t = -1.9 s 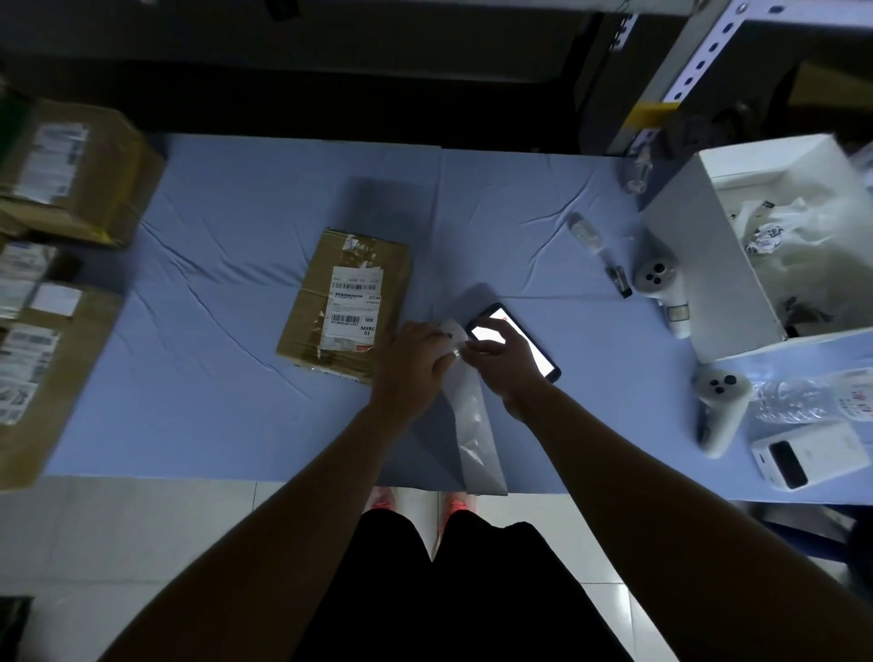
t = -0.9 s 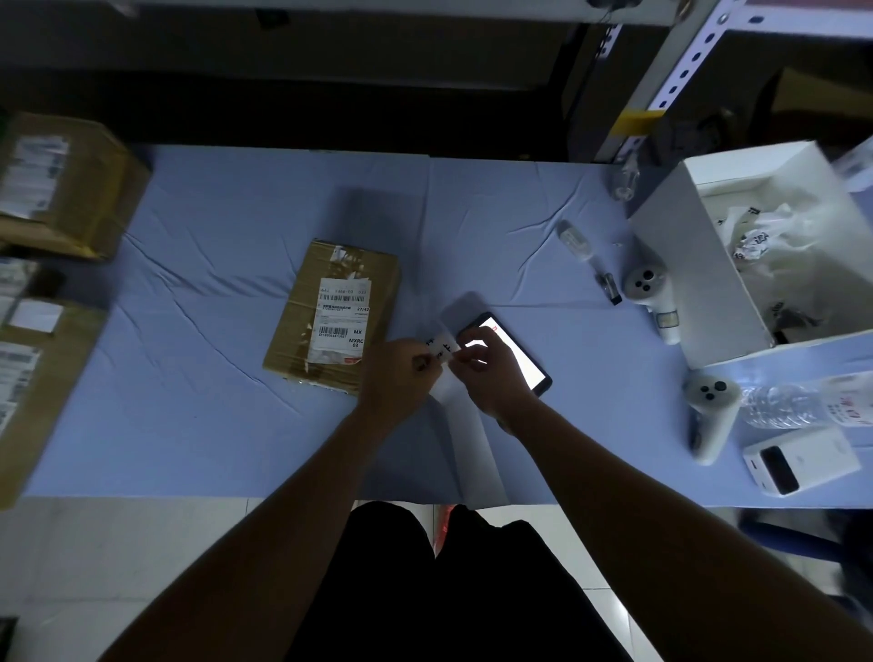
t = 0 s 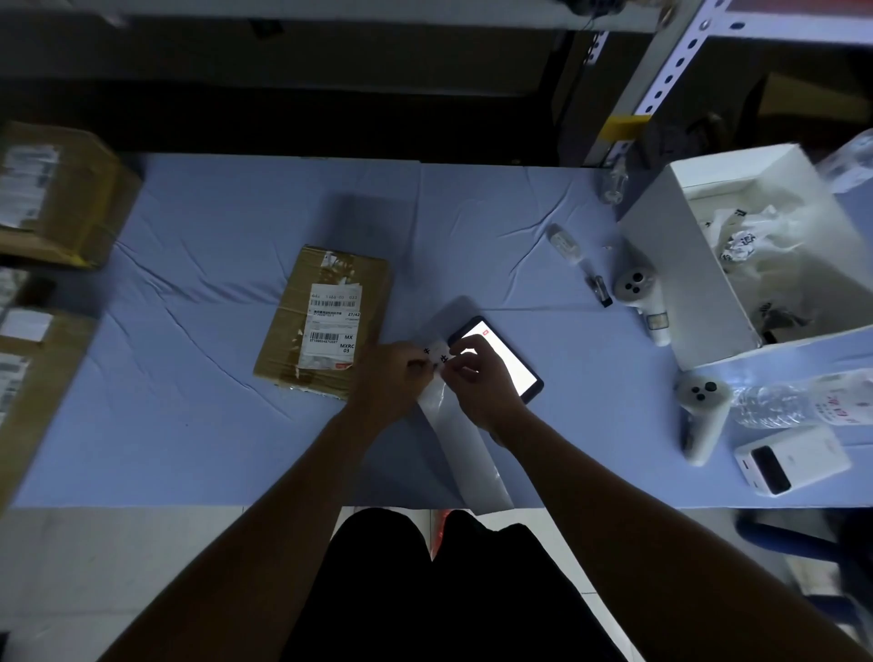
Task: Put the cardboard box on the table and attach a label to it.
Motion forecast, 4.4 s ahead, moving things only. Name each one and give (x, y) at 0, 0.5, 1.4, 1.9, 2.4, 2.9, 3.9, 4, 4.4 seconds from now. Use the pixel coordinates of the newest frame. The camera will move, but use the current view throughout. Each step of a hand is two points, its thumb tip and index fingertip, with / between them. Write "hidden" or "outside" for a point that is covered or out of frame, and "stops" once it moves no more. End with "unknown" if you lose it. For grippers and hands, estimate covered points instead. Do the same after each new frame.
white label backing strip: (460, 434) (459, 433) (469, 438) (460, 435) (440, 439) (438, 473) stops
white sticker with black characters: hidden (436, 355) (432, 354) (386, 312) (351, 328) (291, 339) (302, 323) (303, 314) (317, 274)
left hand: (429, 363)/(419, 378) (435, 369)/(435, 366) (427, 368)/(418, 385) (365, 311)/(366, 313) (348, 334)/(345, 314) (275, 347)/(284, 317) (277, 319)/(277, 307) (281, 315)/(281, 303) (299, 268)/(299, 273)
right hand: (443, 370)/(450, 360) (439, 376)/(450, 359) (440, 384)/(446, 367) (454, 394)/(461, 371) (439, 382)/(442, 366) (305, 342)/(323, 318) (289, 340)/(318, 307) (299, 334)/(329, 305) (330, 286)/(349, 273)

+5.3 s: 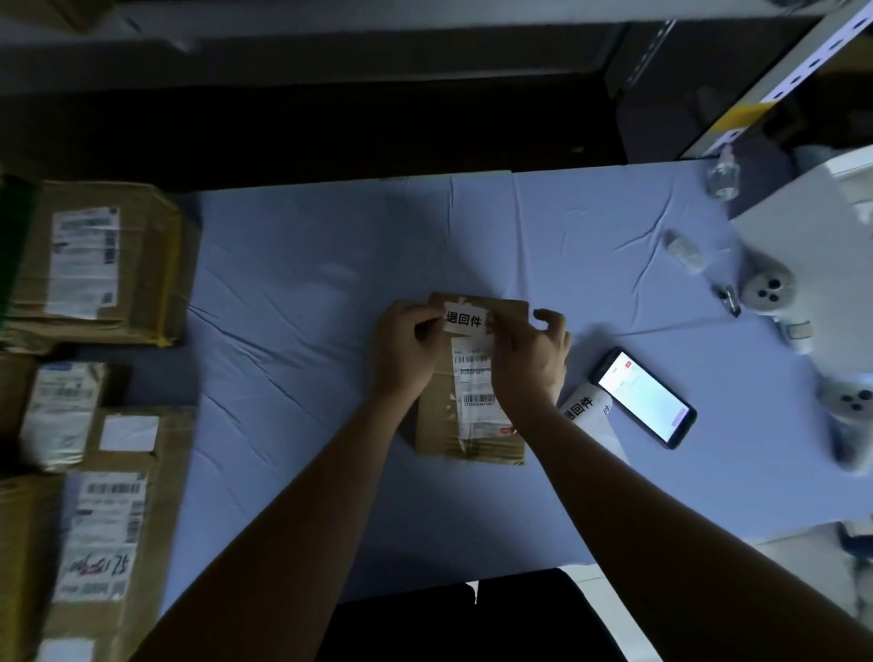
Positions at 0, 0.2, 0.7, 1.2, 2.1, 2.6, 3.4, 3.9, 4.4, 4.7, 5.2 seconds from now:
taped flat cardboard box: (472, 378) (472, 379) (433, 409) outside outside outside (14, 494) stops
white sticker with black characters: (465, 319) (463, 319) (411, 342) outside outside outside outside outside hidden hidden hidden
left hand: (440, 324)/(440, 315) (432, 345)/(423, 334) (407, 411)/(400, 368) outside outside outside outside outside outside outside outside
right hand: (503, 332)/(494, 321) (505, 348)/(537, 326) (455, 400)/(472, 365) outside outside outside (12, 511)/(34, 478) outside outside outside outside

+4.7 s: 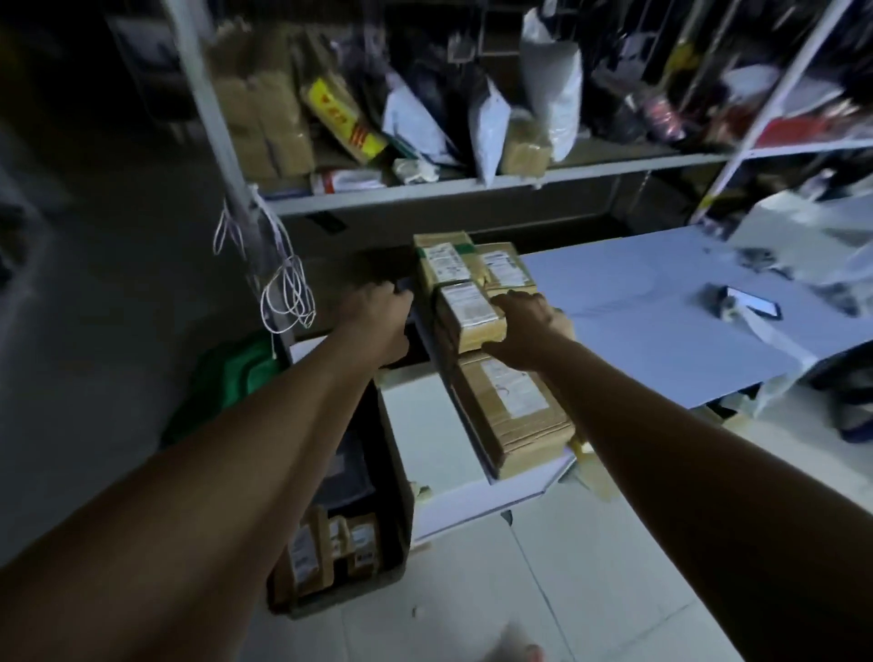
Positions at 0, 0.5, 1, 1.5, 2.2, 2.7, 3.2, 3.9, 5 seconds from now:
cardboard box with yellow tape: (505, 270) (505, 270) (505, 270) (499, 272) (599, 262) (707, 300) (724, 293) (735, 288) (721, 287)
black smartphone: (752, 303) (752, 303) (752, 303) (752, 303) (752, 303) (752, 303) (750, 303) (749, 303) (789, 284)
left hand: (400, 331)/(403, 300) (567, 323)/(555, 293) (555, 284)/(523, 282) (515, 272)/(488, 307) (627, 273)/(581, 279) (734, 306)/(708, 321) (752, 295)/(703, 299) (761, 299)/(728, 291) (749, 306)/(719, 285)
right hand: (480, 344)/(491, 300) (622, 312)/(625, 273) (561, 267)/(560, 248) (497, 249)/(496, 238) (602, 241)/(595, 233) (713, 279)/(702, 271) (744, 282)/(727, 272) (750, 303)/(746, 287) (795, 292)/(770, 267)

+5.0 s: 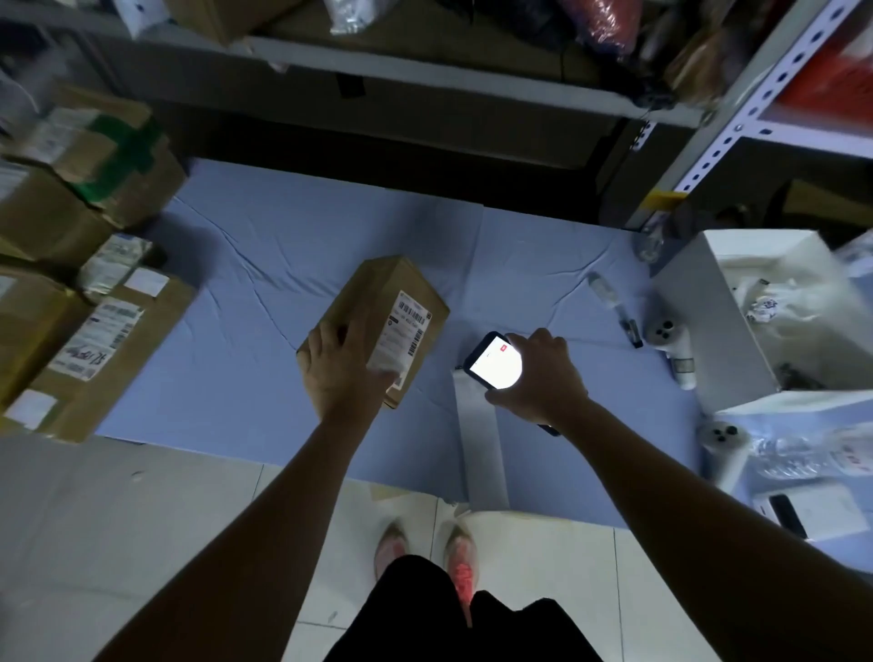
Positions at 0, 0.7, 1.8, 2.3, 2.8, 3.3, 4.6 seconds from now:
white label backing strip: (480, 441) (480, 441) (481, 434) (498, 442) (519, 450) (525, 449) (481, 418)
black smartphone: (513, 379) (539, 395) stops
white sticker with black characters: hidden hidden hidden hidden (506, 378) (508, 379) (413, 282)
left hand: (398, 375)/(353, 320) (395, 345)/(329, 298) (404, 338)/(379, 317) (488, 375)/(486, 382) (509, 385)/(505, 386) (503, 376)/(490, 393) (413, 316)/(380, 289)
right hand: (485, 394)/(508, 336) (509, 386)/(550, 360) (473, 384)/(491, 374) (497, 375)/(490, 378) (513, 387)/(505, 396) (510, 386)/(505, 395) (433, 287)/(438, 268)

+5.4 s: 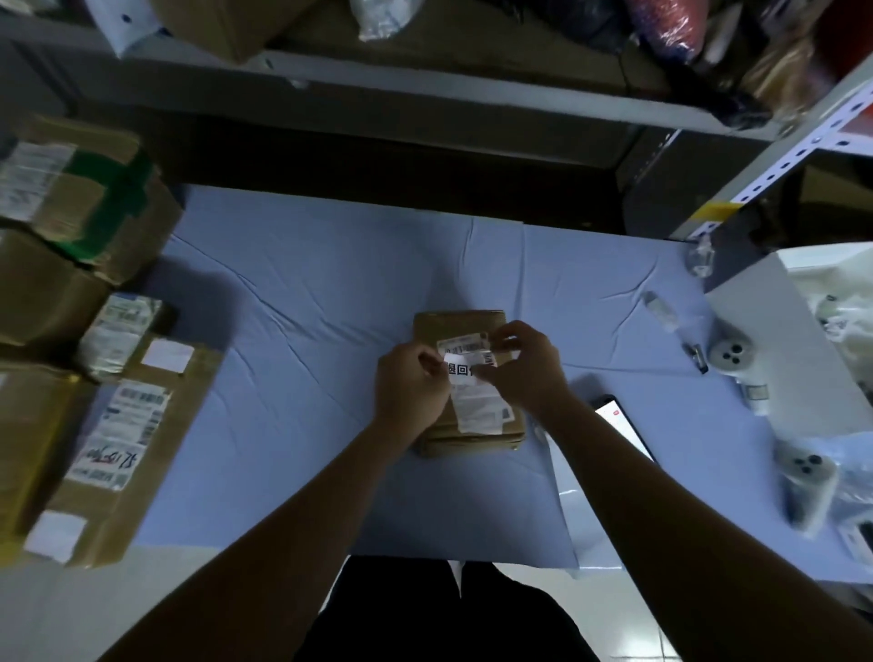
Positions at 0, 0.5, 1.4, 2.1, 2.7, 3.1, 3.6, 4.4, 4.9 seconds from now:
cardboard box with yellow tape: (468, 379) (468, 379) (441, 387) outside outside outside (31, 427) (90, 439) (86, 445)
white sticker with black characters: (465, 369) (458, 409) (429, 420) outside outside outside outside (61, 453) (57, 458)
left hand: (439, 368)/(443, 369) (432, 400)/(423, 389) (409, 423)/(410, 401) outside outside outside outside (55, 463)/(62, 439) outside
right hand: (470, 372)/(487, 345) (462, 407)/(462, 401) (454, 417)/(474, 386) outside outside outside (6, 442)/(43, 427) (76, 451)/(107, 438) (7, 445)/(35, 414)

